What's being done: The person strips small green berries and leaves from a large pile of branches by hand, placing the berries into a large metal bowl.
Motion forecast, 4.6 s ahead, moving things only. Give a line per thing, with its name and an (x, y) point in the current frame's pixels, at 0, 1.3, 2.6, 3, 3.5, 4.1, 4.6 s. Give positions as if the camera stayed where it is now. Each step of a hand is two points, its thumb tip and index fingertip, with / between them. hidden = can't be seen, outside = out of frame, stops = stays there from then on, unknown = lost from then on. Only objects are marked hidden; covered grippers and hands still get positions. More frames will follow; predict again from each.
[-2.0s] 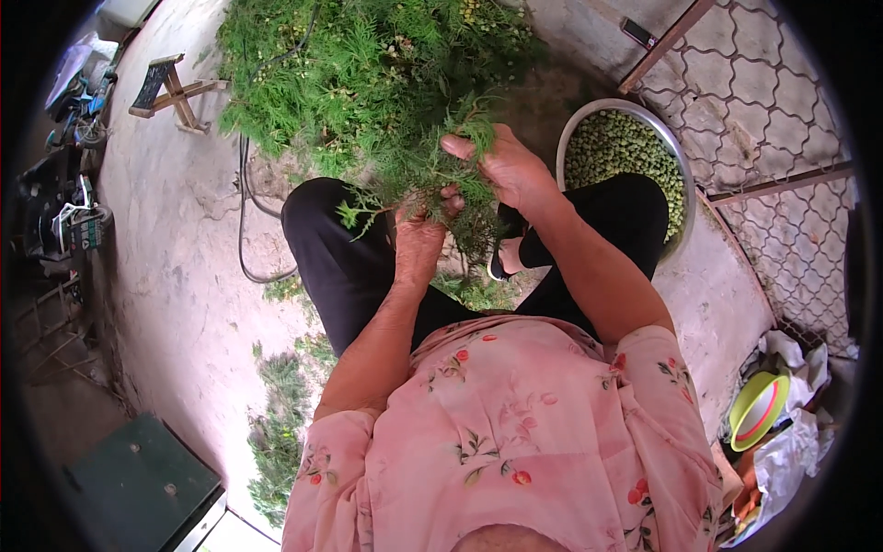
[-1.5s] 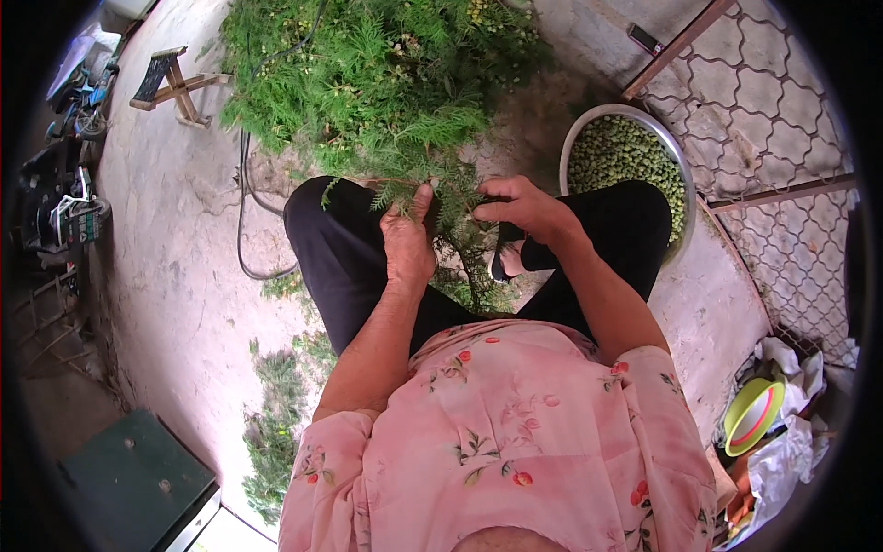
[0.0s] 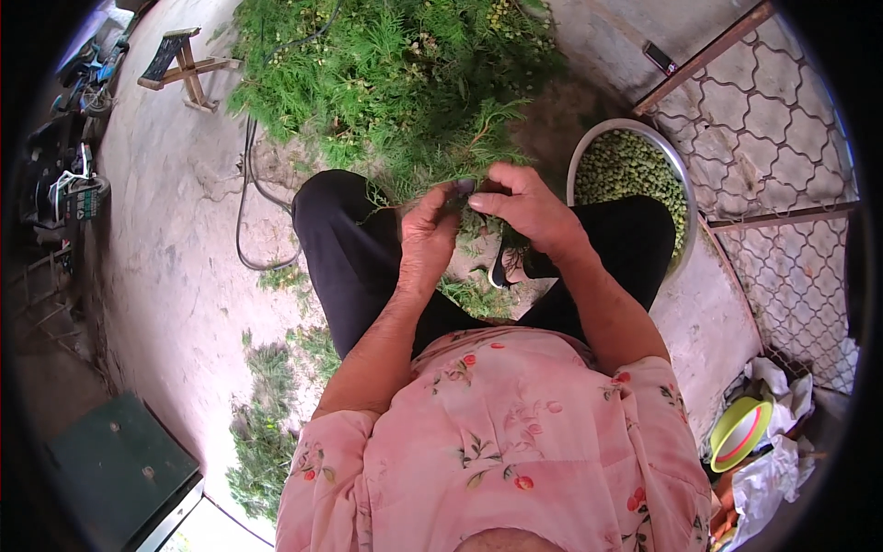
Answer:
long leafy cypress branch: (453, 179) (466, 202) (473, 207) (471, 204) stops
left hand: (457, 212)/(460, 187) (472, 213)/(470, 218) (464, 212)/(460, 203) (463, 206)/(457, 209) (461, 200)/(462, 200) (468, 208)/(468, 202) (468, 209)/(467, 208)
right hand: (477, 202)/(473, 195) (482, 210)/(495, 179) (521, 183)/(512, 169) (527, 189)/(517, 172) (515, 205)/(498, 179) (497, 214)/(485, 196) (527, 192)/(515, 180)

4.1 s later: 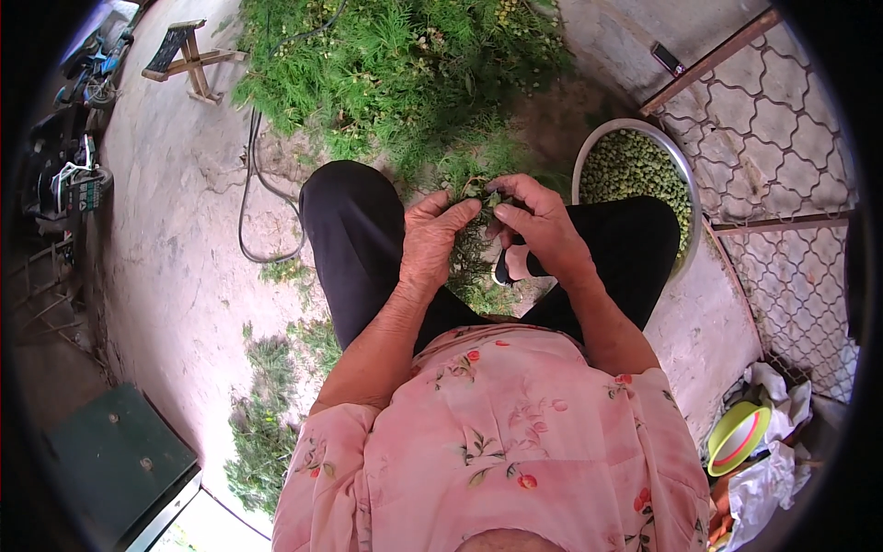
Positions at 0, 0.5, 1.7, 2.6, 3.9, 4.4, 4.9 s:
long leafy cypress branch: (473, 196) (473, 196) (473, 197) (472, 196) (474, 209) (472, 202) (469, 150)
left hand: (473, 204)/(473, 197) (474, 204)/(473, 204) (488, 220)/(466, 231) (487, 214)/(472, 227) (441, 184)/(440, 192) (432, 176)/(434, 183) (400, 124)/(406, 123)
right hand: (502, 210)/(491, 192) (533, 190)/(522, 176) (500, 208)/(493, 187) (510, 197)/(502, 190) (707, 189)/(714, 184) (501, 240)/(503, 204) (568, 177)/(569, 164)

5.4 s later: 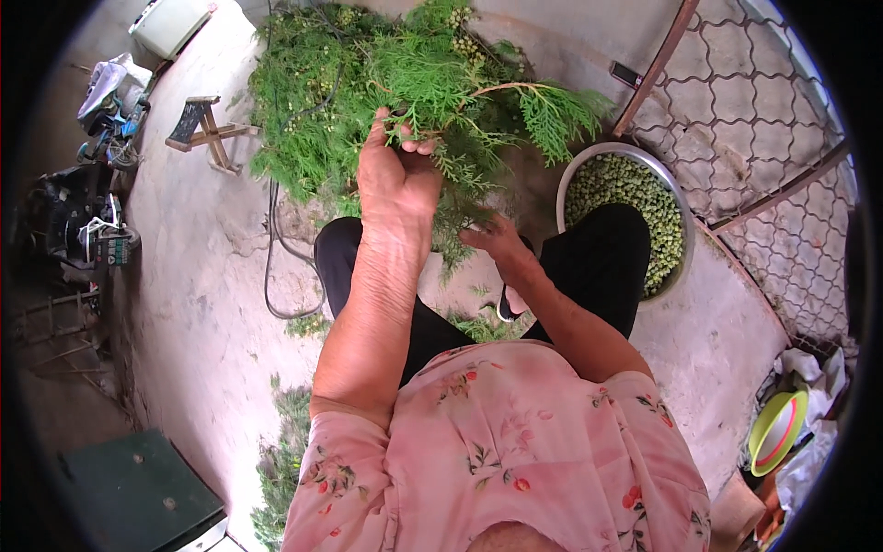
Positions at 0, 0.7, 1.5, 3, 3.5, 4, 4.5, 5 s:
long leafy cypress branch: (459, 121) (441, 138) (487, 156) (420, 168) (418, 188) (438, 168) (397, 198) (335, 348)
left hand: (375, 118)/(382, 111) (324, 177)/(342, 162) (446, 291)/(445, 291) (383, 150)/(372, 139) (339, 183)/(337, 172) (319, 215)/(311, 211) (422, 219)/(423, 216) (321, 342)/(325, 339)
right hand: (461, 237)/(466, 211) (490, 179)/(484, 183) (508, 126)/(496, 133) (544, 233)/(545, 230) (536, 230)/(536, 226) (530, 209)/(529, 206) (442, 231)/(440, 220) (497, 225)/(492, 222)

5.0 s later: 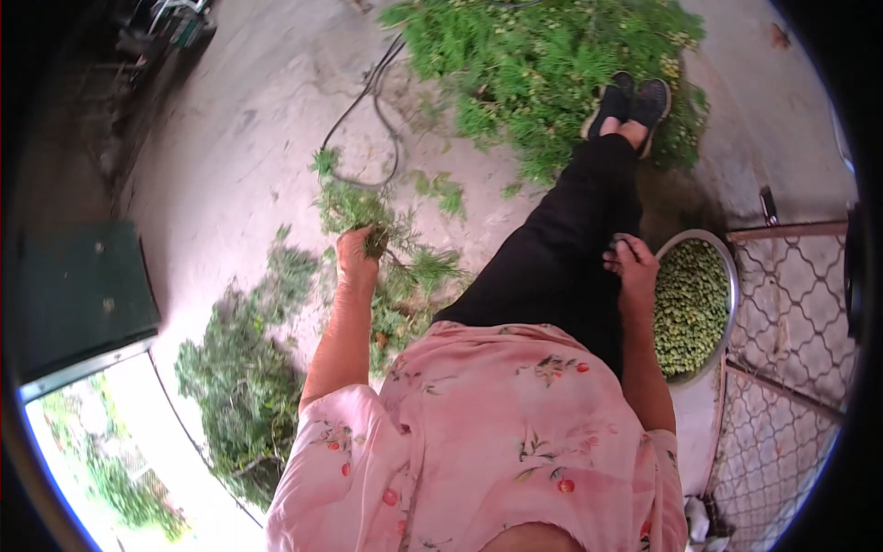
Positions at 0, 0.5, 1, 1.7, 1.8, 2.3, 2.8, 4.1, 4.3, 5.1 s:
left hand: (368, 227)/(373, 227) (252, 414)/(250, 418) (396, 273)/(395, 268) (582, 173)/(583, 171) (581, 173)/(581, 164) (579, 181)/(578, 166) (559, 179)/(563, 174) (542, 184)/(544, 191) (543, 180)/(545, 182) (532, 171)/(534, 175)
right hand: (621, 242)/(617, 235) (629, 238)/(627, 230) (628, 249)/(625, 242) (627, 258)/(625, 251) (627, 260)/(626, 254) (626, 264)/(627, 257) (625, 262)/(627, 254) (624, 259)/(627, 248) (623, 257)/(625, 244) (618, 242)/(620, 233)

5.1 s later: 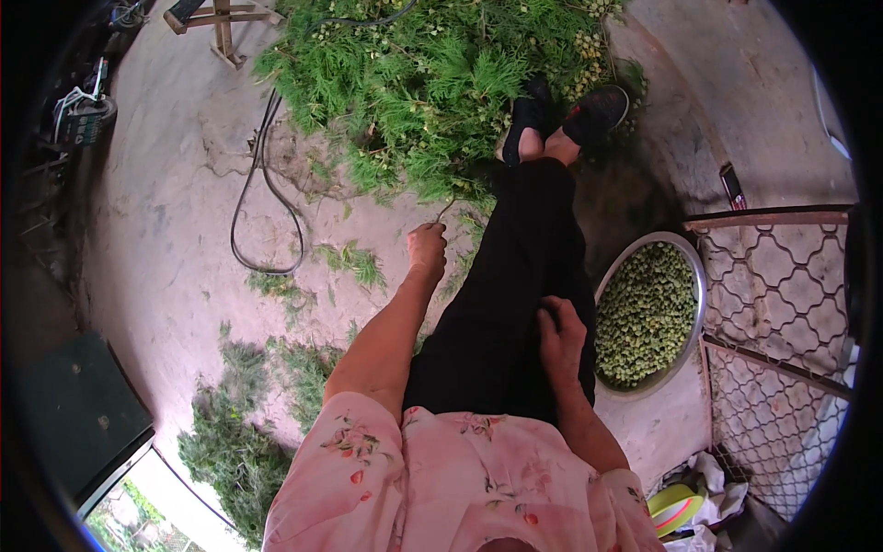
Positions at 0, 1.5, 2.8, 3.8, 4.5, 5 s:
cypress sprig with green berries: (455, 172) (547, 305) (544, 409) (546, 414) (526, 413) (518, 414)
left hand: (442, 225)/(446, 229) (514, 341)/(503, 305) (513, 398)/(518, 388) (518, 406)/(522, 398) (519, 399)/(512, 386) (522, 399)/(526, 391)
right hand: (546, 311)/(548, 300) (499, 351)/(499, 340) (577, 404)/(558, 390) (574, 386)/(546, 392) (546, 400)/(542, 380) (553, 394)/(534, 387)

